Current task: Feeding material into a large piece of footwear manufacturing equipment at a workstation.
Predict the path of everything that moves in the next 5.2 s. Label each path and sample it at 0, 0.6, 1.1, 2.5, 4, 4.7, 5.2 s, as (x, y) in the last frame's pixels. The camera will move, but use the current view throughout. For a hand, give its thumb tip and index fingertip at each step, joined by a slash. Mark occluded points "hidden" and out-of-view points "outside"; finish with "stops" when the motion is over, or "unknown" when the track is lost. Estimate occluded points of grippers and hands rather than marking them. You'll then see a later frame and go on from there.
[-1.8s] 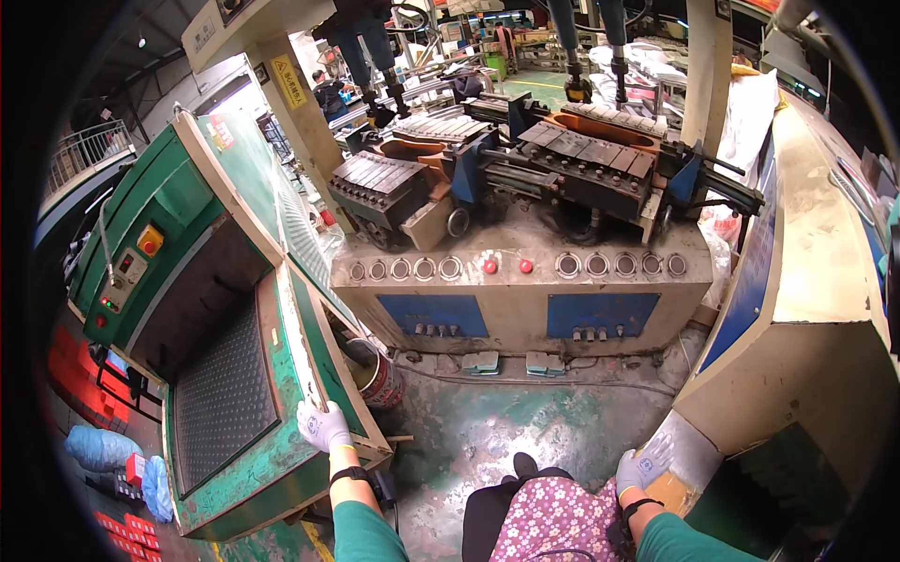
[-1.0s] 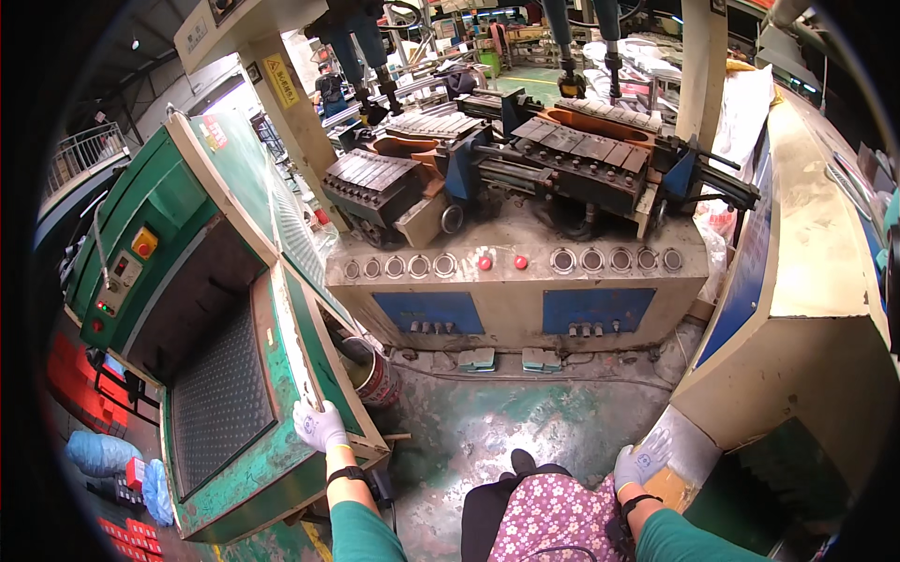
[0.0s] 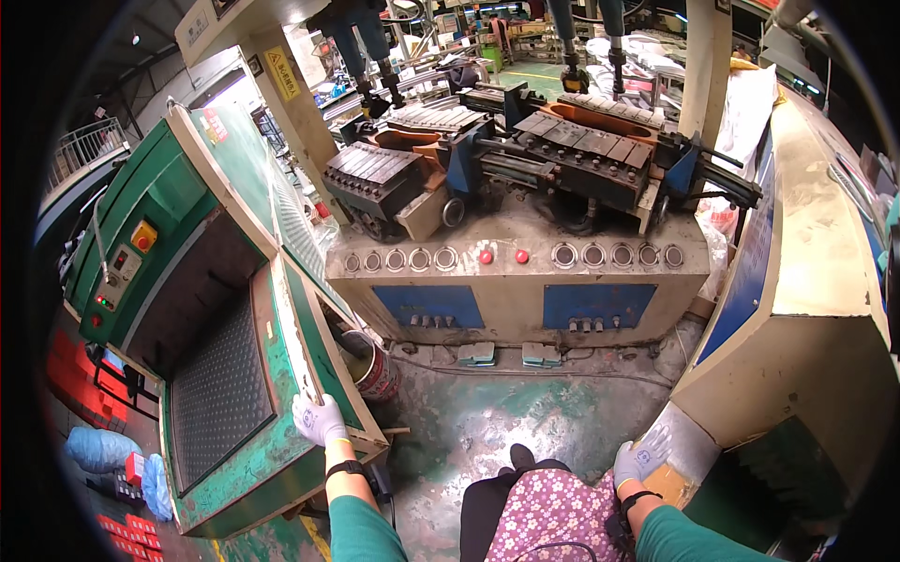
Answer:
left hand: (326, 398)/(305, 396) (325, 398)/(305, 396) (327, 398)/(304, 394) (322, 390)/(303, 392) (325, 391)/(313, 376) (321, 394)/(302, 373) (317, 401)/(313, 376)

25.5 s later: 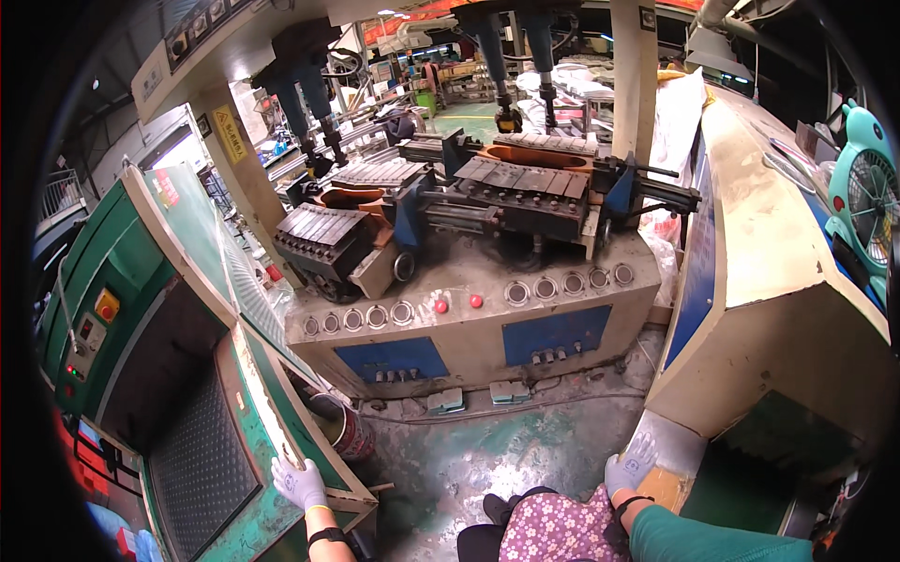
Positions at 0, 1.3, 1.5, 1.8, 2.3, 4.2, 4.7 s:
left hand: (306, 464)/(279, 452) (306, 458)/(284, 448) (309, 453)/(290, 447) (297, 460)/(288, 438) (296, 455)/(292, 437) unknown
right hand: (617, 458)/(644, 434) (608, 451)/(631, 435) (615, 455)/(640, 435) (612, 457)/(638, 436) (616, 454)/(642, 433) (830, 356)/(822, 354) (828, 357)/(838, 362)

